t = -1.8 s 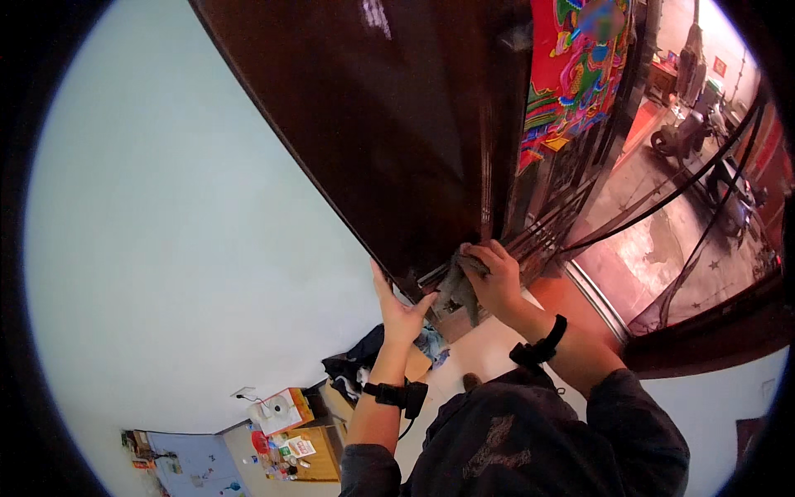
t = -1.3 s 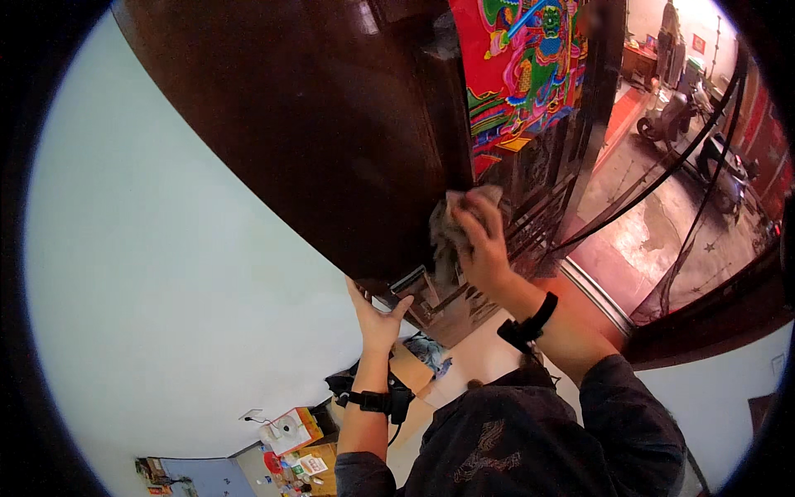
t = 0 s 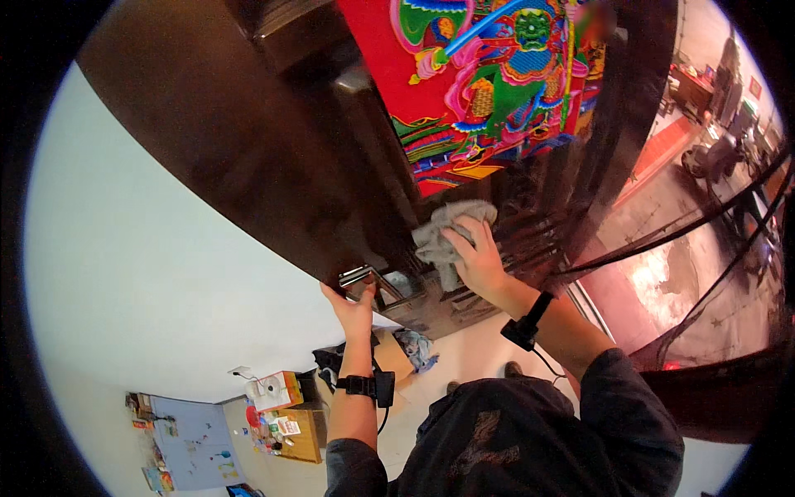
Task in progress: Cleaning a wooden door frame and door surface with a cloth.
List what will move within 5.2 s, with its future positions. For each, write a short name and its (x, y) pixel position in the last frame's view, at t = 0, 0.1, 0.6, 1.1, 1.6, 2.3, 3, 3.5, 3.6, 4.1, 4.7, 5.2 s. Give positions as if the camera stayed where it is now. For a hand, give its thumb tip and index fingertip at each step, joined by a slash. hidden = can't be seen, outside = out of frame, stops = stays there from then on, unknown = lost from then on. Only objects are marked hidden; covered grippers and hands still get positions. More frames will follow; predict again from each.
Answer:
gray cleaning cloth: (447, 236) (431, 215) (430, 267) (428, 263) (408, 248) (362, 210) (359, 131) (329, 114) (322, 122) (233, 114) hidden hidden
dark wooden door with colorful poster: (453, 180) (460, 176) (467, 179) (479, 173) (480, 180) (479, 140) stops
left hand: (371, 287)/(325, 270) (374, 288)/(328, 270) (377, 283)/(330, 268) (378, 276)/(334, 258) (375, 282)/(334, 265) (366, 271)/(313, 256) (371, 224)/(327, 190) (352, 195)/(303, 165) (348, 199)/(293, 166) (286, 186)/(226, 168) unknown
right hand: (457, 257)/(441, 235) (435, 246)/(412, 221) (449, 290)/(433, 284) (429, 256)/(414, 247) (408, 254)/(399, 245) (370, 229)/(345, 206) (367, 179)/(334, 127) (334, 153)/(275, 97) (325, 156)/(264, 98) (241, 158)/(210, 135) unknown

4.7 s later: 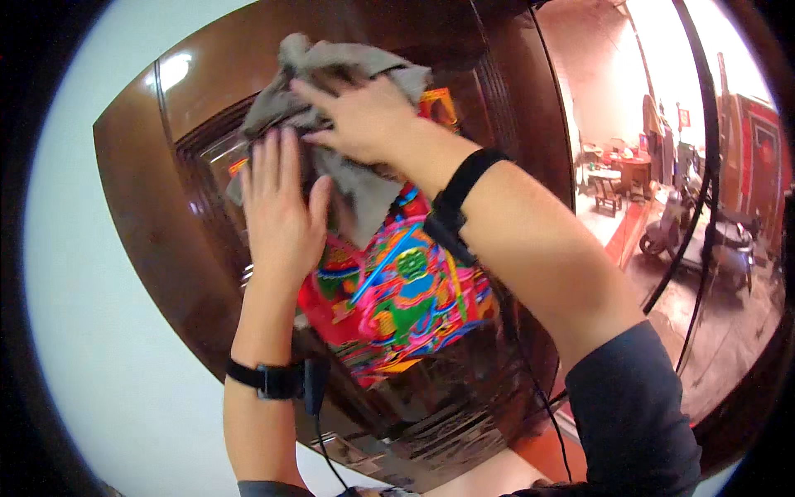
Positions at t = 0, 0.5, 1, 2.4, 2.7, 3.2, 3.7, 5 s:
gray cleaning cloth: (335, 122) (457, 113) (411, 104) (495, 70) (520, 206) (505, 152) (519, 238) (518, 284)
left hand: (322, 179)/(289, 129) (465, 165)/(441, 137) (406, 143)/(379, 105) (495, 103)/(472, 63) (510, 245)/(499, 216) (488, 190)/(481, 162) (511, 279)/(497, 264) (516, 312)/(504, 289)
right hand: (308, 137)/(297, 81) (447, 150)/(448, 105) (398, 120)/(393, 85) (486, 81)/(496, 46) (510, 225)/(530, 184) (501, 178)/(511, 142) (516, 251)/(519, 217) (523, 312)/(510, 283)

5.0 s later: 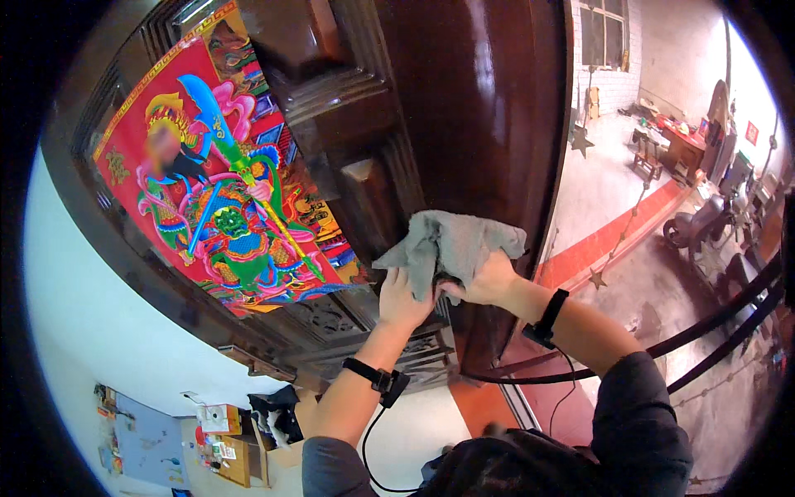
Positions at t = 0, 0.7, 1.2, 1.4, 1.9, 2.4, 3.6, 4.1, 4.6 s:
gray cleaning cloth: (450, 248) (454, 183) (473, 164) (477, 230) (476, 85) (502, 226) (510, 204) (444, 242) (436, 238)
left hand: (436, 282)/(426, 250) (441, 248)/(432, 216) (462, 203)/(446, 189) (460, 266)/(444, 248) (481, 121)/(449, 98) (493, 258)/(472, 251) (500, 230)/(481, 221) (434, 272)/(416, 242) (439, 282)/(417, 267)
right hand: (444, 286)/(437, 244) (439, 238)/(448, 181) (467, 192)/(480, 171) (472, 238)/(472, 212) (488, 113)/(523, 50) (505, 236)/(506, 204) (517, 215)/(522, 186) (438, 254)/(428, 229) (445, 254)/(430, 233)

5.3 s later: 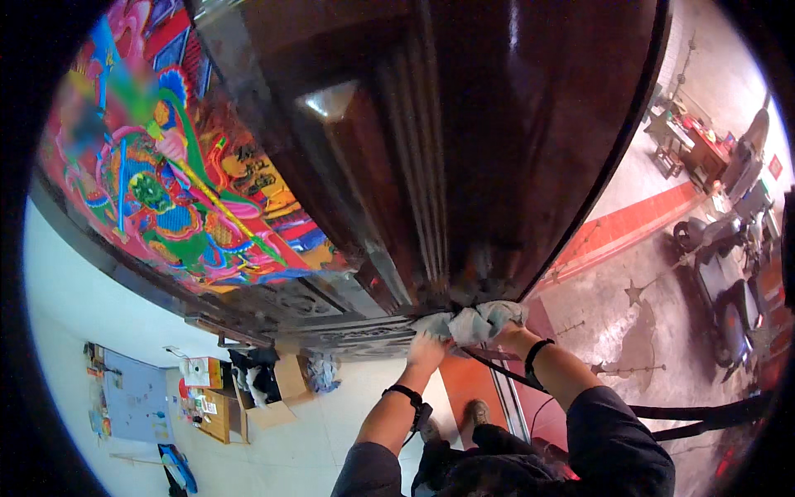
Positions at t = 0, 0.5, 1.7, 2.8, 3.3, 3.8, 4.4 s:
gray cleaning cloth: (470, 323) (457, 228) (349, 365) (443, 299) stops
left hand: (448, 344)/(438, 340) (442, 272)/(427, 241) (336, 401)/(323, 382) (387, 280)/(383, 275) (385, 281)/(385, 279) (391, 290)/(384, 285) (385, 276)/(383, 276)
right hand: (484, 342)/(483, 326) (436, 270)/(446, 237) (377, 384)/(366, 361) (438, 323)/(434, 302) (439, 320)/(437, 297) stops

